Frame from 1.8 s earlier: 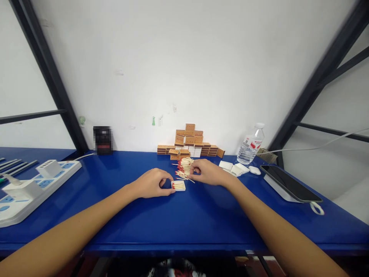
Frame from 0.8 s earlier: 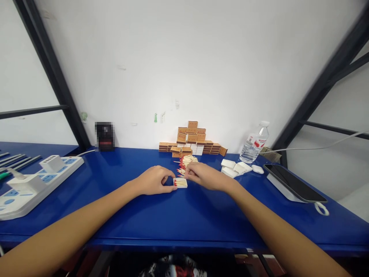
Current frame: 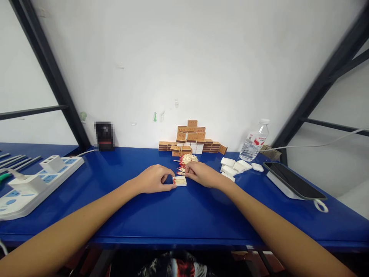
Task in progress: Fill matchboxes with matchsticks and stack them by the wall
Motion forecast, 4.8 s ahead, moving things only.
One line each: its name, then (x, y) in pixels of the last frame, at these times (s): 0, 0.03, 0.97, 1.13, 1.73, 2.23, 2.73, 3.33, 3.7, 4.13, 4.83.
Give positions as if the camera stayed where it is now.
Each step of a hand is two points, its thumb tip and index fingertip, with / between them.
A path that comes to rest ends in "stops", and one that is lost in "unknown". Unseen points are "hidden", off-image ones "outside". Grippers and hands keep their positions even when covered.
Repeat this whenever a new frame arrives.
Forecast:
small bunch of red-tipped matchsticks: hidden hidden (186, 171) (185, 171) (182, 179) stops
right hand: (185, 174)/(188, 176) (185, 174)/(188, 175) (190, 171)/(193, 174) (188, 171)/(191, 173) (186, 180)/(188, 178) (193, 176)/(194, 178) (186, 182)/(185, 183) (189, 178)/(192, 180) (188, 178)/(191, 179) stops

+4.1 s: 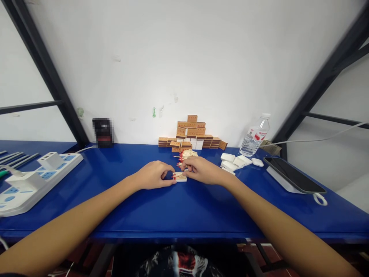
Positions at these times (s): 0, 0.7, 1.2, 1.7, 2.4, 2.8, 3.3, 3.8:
right hand: (185, 173)/(185, 173) (186, 171)/(189, 172) (183, 172)/(184, 173) (179, 176)/(180, 177) (188, 170)/(191, 170) (187, 168)/(190, 170) (188, 164)/(190, 166) (187, 168)/(188, 165)

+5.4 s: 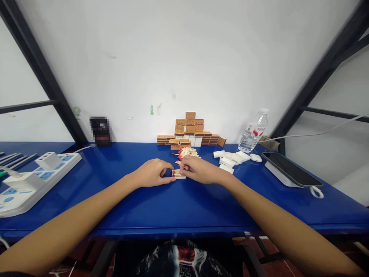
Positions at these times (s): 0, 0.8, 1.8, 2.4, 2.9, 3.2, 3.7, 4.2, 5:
right hand: (182, 172)/(184, 174) (182, 170)/(183, 172) (182, 168)/(182, 170) (182, 168)/(182, 171) (178, 171)/(180, 172) (180, 171)/(181, 173) (183, 171)/(184, 172) (187, 167)/(187, 167) (188, 167)/(190, 169)

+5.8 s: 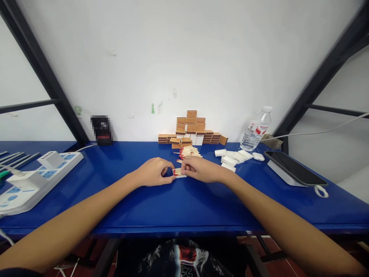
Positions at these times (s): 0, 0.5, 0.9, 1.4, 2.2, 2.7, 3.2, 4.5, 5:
small bunch of red-tipped matchsticks: hidden hidden hidden hidden hidden (191, 164) (183, 162) (180, 172) (180, 172)
right hand: (185, 172)/(184, 174) (182, 172)/(184, 174) (181, 173)/(185, 174) (183, 173)/(185, 173) (187, 164)/(190, 166) (195, 166)/(200, 167) (184, 164)/(188, 166) (185, 174)/(185, 175) (183, 174)/(187, 175)

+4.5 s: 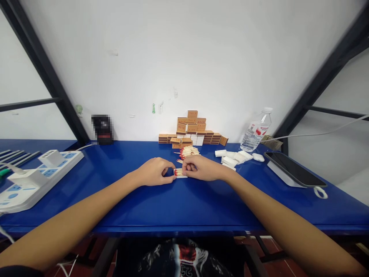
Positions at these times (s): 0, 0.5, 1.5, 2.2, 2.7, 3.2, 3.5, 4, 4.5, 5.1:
small bunch of red-tipped matchsticks: hidden hidden hidden (185, 164) (182, 166) (181, 168) stops
right hand: (185, 173)/(186, 175) (184, 173)/(187, 175) (183, 169)/(187, 171) (186, 165)/(192, 167) (186, 165)/(189, 167) (183, 168)/(186, 170) (192, 164)/(195, 166) (185, 167)/(189, 169) (183, 169)/(184, 170) (180, 171)/(182, 172)

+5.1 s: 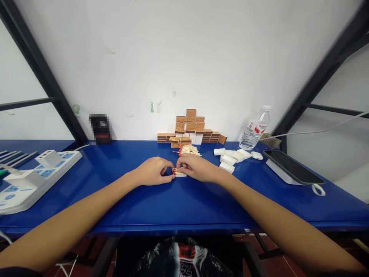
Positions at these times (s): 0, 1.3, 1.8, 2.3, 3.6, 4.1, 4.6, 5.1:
small bunch of red-tipped matchsticks: hidden hidden hidden hidden (187, 158) (180, 169) stops
right hand: (179, 170)/(180, 171) (179, 170)/(176, 173) (177, 176)/(179, 175) (178, 177)/(181, 175) (188, 161)/(190, 161) (181, 172)/(185, 173) (178, 173)/(182, 172) (181, 170)/(187, 171)

